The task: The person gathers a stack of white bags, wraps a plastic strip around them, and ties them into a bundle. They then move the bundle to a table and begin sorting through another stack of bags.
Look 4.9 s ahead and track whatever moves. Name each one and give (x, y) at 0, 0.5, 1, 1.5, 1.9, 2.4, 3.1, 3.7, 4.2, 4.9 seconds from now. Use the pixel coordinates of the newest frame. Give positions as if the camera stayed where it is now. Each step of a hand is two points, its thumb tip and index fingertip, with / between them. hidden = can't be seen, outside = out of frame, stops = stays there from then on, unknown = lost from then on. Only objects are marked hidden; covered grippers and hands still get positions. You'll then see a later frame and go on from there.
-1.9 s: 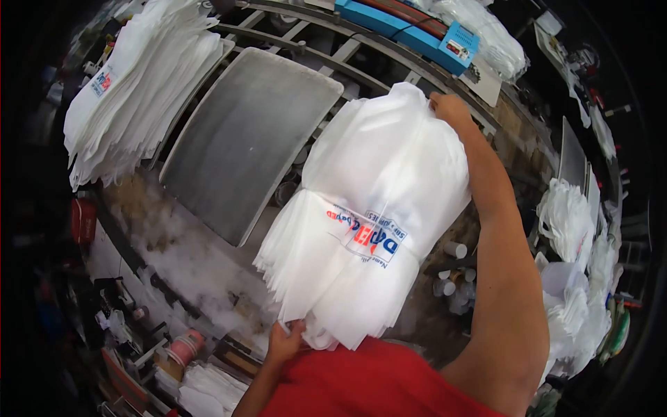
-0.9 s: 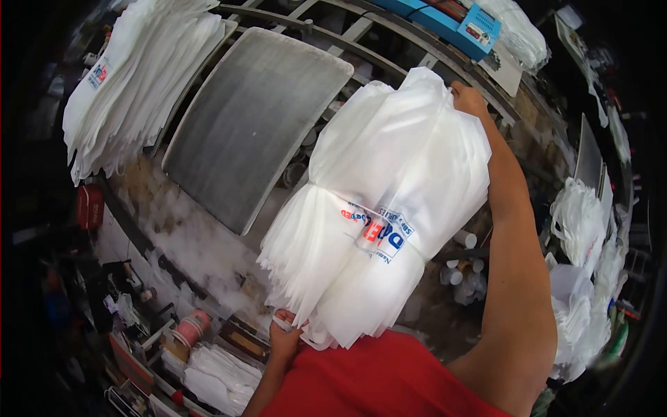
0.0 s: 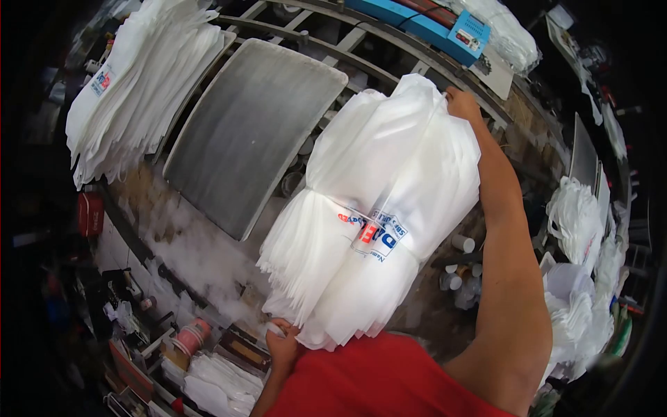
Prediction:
bundle of white printed bags: (371, 216) (370, 225) (371, 217) (376, 216) (374, 212) (375, 212) (380, 215) (374, 213) (379, 234) (381, 234)
white plastic tying strip: (371, 219) (374, 217) (383, 207) (382, 211) (377, 217) (374, 217) (382, 223) (374, 218) (415, 233) (381, 234)
left hand: (297, 321)/(292, 322) (275, 338)/(285, 339) (276, 304)/(279, 303) (291, 269)/(287, 254) (300, 257)/(300, 249) (298, 258)/(298, 251) (317, 252)/(317, 247) (260, 292)/(265, 286) (209, 355)/(220, 361) (284, 177)/(276, 161)
right hand: (447, 93)/(445, 91) (448, 102)/(450, 104) (463, 120)/(464, 125) (451, 109)/(452, 117) (446, 92)/(449, 108) (442, 95)/(445, 103) (446, 89)/(449, 105) (458, 74)/(463, 93) (577, 121)/(551, 132) (453, 286)/(461, 285)

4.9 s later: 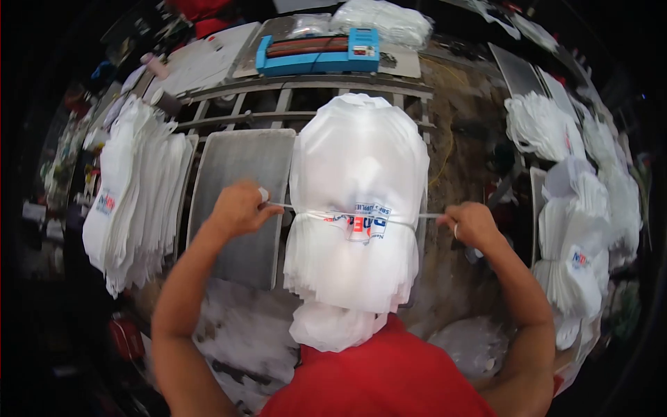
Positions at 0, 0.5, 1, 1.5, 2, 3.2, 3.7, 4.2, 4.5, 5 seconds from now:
bundle of white printed bags: (356, 214) (360, 215) (358, 187) (352, 202) (333, 225) (350, 228) (353, 226) (360, 224) (366, 219) (373, 214)
white plastic tying strip: (356, 214) (362, 216) (357, 214) (326, 144) (335, 198) (402, 211) (402, 199) (417, 203) (419, 204) (425, 208)
left hand: (275, 207)/(265, 199) (308, 198)/(317, 208) (303, 160)/(318, 158) (266, 179)/(284, 171) (278, 196)/(277, 203) (428, 208)/(420, 196) (392, 203)/(391, 194) (398, 199)/(394, 194) (417, 179)/(415, 180) (433, 194)/(435, 195)
right hand: (440, 227)/(448, 225) (420, 211)/(420, 214) (431, 185)/(423, 182) (429, 149)/(420, 141) (424, 215)/(399, 206) (403, 208)/(395, 206) (406, 201)/(399, 199) (428, 192)/(412, 205) (432, 200)/(416, 199) (423, 224)/(422, 212)

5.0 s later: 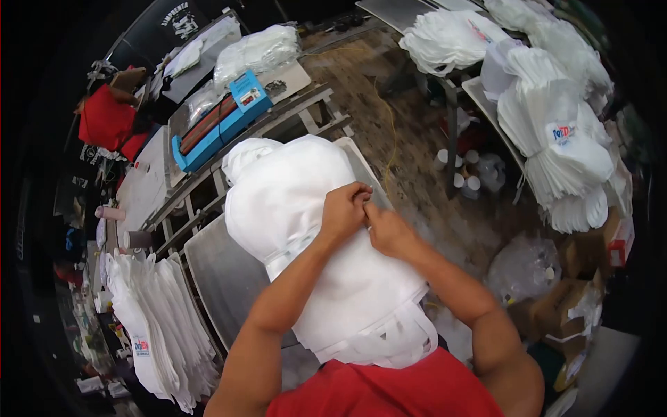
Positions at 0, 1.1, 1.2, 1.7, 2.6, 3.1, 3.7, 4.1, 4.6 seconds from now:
bundle of white printed bags: (323, 242) (331, 239) (332, 238) (331, 239) (330, 237) (331, 238) (334, 235) (334, 234) (339, 231)
white plastic tying strip: (366, 206) (359, 192) (363, 192) (360, 192) (360, 186) (355, 191) (361, 189) (355, 205) (354, 201)
left hand: (364, 190)/(368, 188) (359, 188)/(364, 186) (359, 192)/(362, 191) (359, 189)/(362, 184) (358, 188)/(363, 184) (351, 181)/(359, 185) (336, 174)/(346, 188) (324, 182)/(326, 202) (350, 191)/(341, 213)
right hand: (374, 220)/(366, 210) (368, 193)/(360, 191) (376, 185)/(368, 179) (369, 195)/(359, 185) (366, 184)/(372, 180) (361, 196)/(367, 186) (386, 175)/(381, 181) (383, 182)/(384, 197) (359, 201)/(374, 196)

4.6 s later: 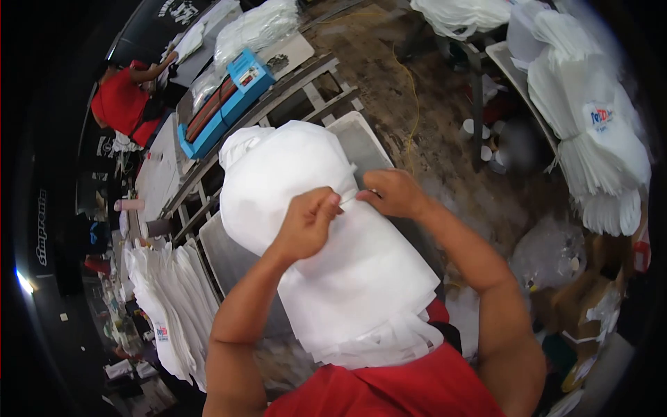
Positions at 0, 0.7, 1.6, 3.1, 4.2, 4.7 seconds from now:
white plastic tying strip: (348, 198) (340, 204) (387, 187) (367, 186) (365, 182) (364, 181)
left hand: (337, 192)/(330, 216) (297, 194)/(300, 217) (378, 185)/(376, 186) (364, 186)/(364, 187) (358, 188)/(356, 186) (360, 188)/(366, 180)
right hand: (359, 195)/(376, 188) (368, 196)/(394, 200) (375, 193)/(391, 200) (362, 149)/(370, 147) (361, 191)/(365, 188) (365, 180)/(362, 179)

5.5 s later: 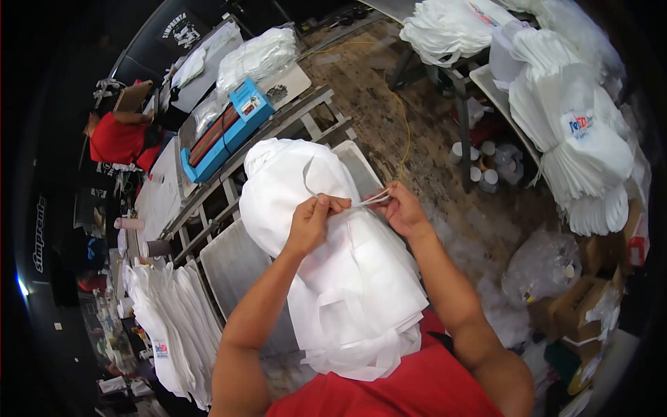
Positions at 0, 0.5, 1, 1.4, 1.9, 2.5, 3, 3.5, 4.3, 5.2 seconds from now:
bundle of white printed bags: (333, 248) (333, 250) (326, 255) (285, 293) (318, 269) (354, 214) (642, 208) hidden (375, 366) (375, 366)
white plastic tying strip: (357, 205) (358, 207) (327, 230) (293, 254) (334, 223) (411, 291) (649, 236) hidden hidden hidden
left hand: (329, 194)/(340, 208) (337, 213)/(331, 222) (296, 268)/(305, 262) (283, 275)/(273, 261) (274, 266)/(304, 258) (166, 340)/(219, 219) unknown
right hand: (387, 183)/(387, 187) (376, 194)/(378, 194) (352, 238)/(364, 213) (336, 258)/(312, 239) (367, 215)/(383, 216) (476, 264)/(486, 173) (592, 208)/(575, 181) (632, 128)/(616, 121) (620, 173)/(616, 168) (345, 386)/(344, 379)

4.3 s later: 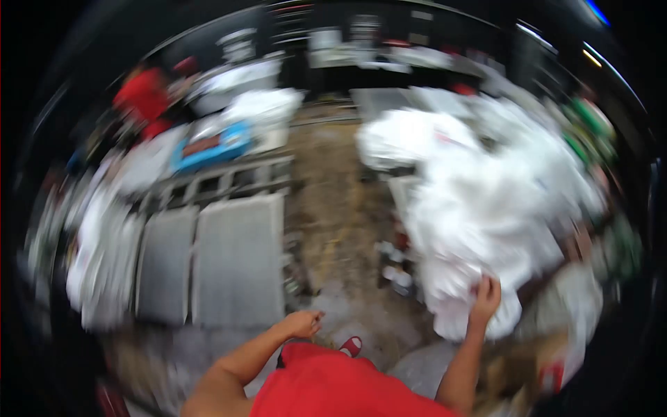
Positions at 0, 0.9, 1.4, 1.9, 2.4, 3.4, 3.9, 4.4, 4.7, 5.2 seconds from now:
loose stack of white printed bags: (104, 261) (104, 261) (104, 261) (104, 261) (104, 261) (102, 262) (97, 271) stops
left hand: (320, 324)/(323, 312) (105, 413)/(111, 416) (102, 395)/(109, 400) (80, 293)/(70, 280) (76, 299)/(73, 281) (77, 286)/(78, 283) (67, 284)/(67, 278) (70, 286)/(70, 281) (66, 281)/(64, 275) (69, 282)/(69, 276)
right hand: (483, 277)/(481, 273) (183, 347)/(185, 344) (164, 326)/(167, 323) (129, 273)/(131, 270) (92, 276)/(91, 268) (78, 283)/(74, 277) (80, 290)/(79, 287) (69, 280)/(66, 276) (77, 283)/(77, 281) (70, 280)/(66, 276)

